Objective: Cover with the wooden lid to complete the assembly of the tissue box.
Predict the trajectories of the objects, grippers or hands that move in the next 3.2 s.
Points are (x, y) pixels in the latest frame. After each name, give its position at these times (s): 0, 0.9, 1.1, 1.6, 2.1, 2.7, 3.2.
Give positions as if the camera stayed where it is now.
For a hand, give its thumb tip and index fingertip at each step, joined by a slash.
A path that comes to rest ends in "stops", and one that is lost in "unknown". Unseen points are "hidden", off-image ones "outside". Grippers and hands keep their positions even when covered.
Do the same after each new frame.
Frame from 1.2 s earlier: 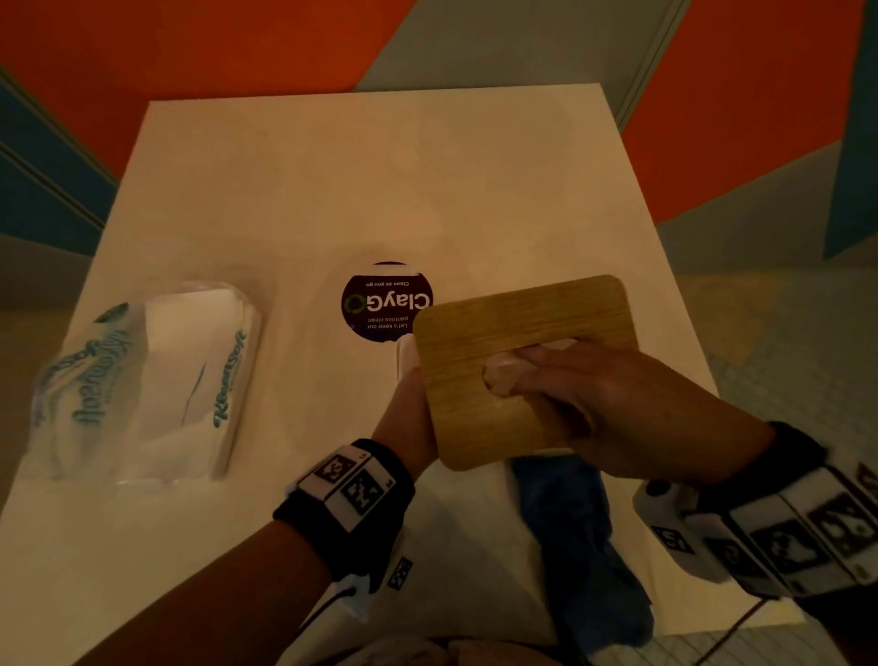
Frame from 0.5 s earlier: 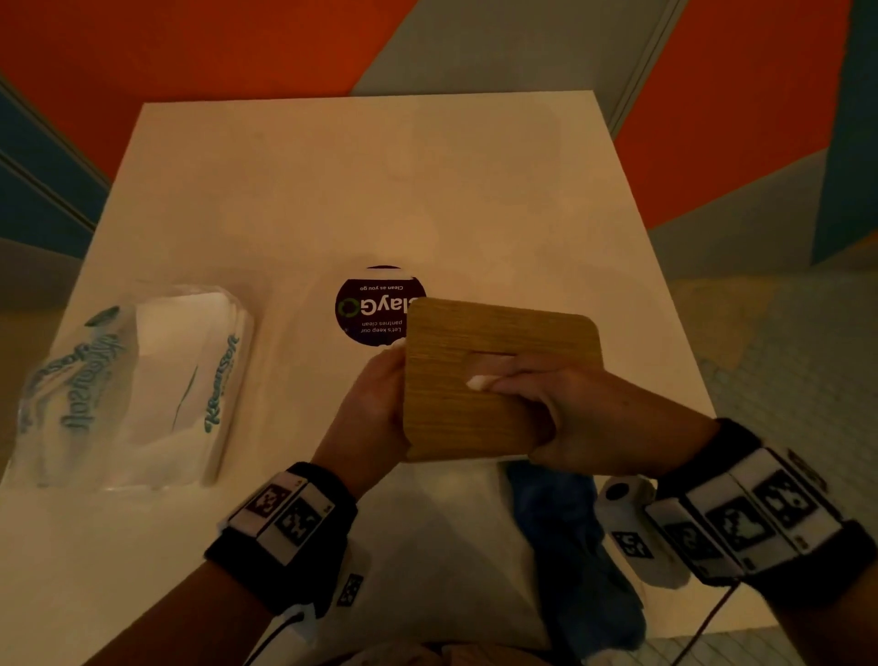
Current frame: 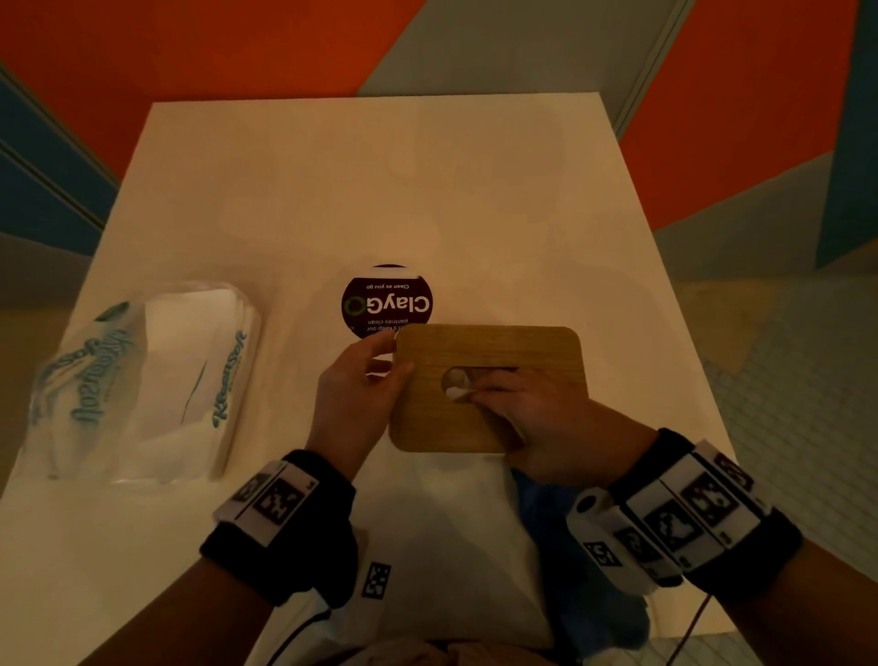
white tissue sheet: (457, 390) (452, 391) (455, 393) (451, 393) (454, 390) (483, 358) (479, 363)
left hand: (406, 354)/(401, 321) (427, 386)/(409, 325) (454, 452)/(436, 336) (448, 463)/(451, 326) (449, 462)/(434, 322) (450, 461)/(426, 329) (449, 456)/(425, 329)
right hand: (489, 447)/(445, 385) (482, 462)/(440, 390) (487, 466)/(446, 384) (504, 475)/(465, 414) (469, 446)/(445, 395) (503, 350)/(485, 328) (507, 341)/(493, 321)

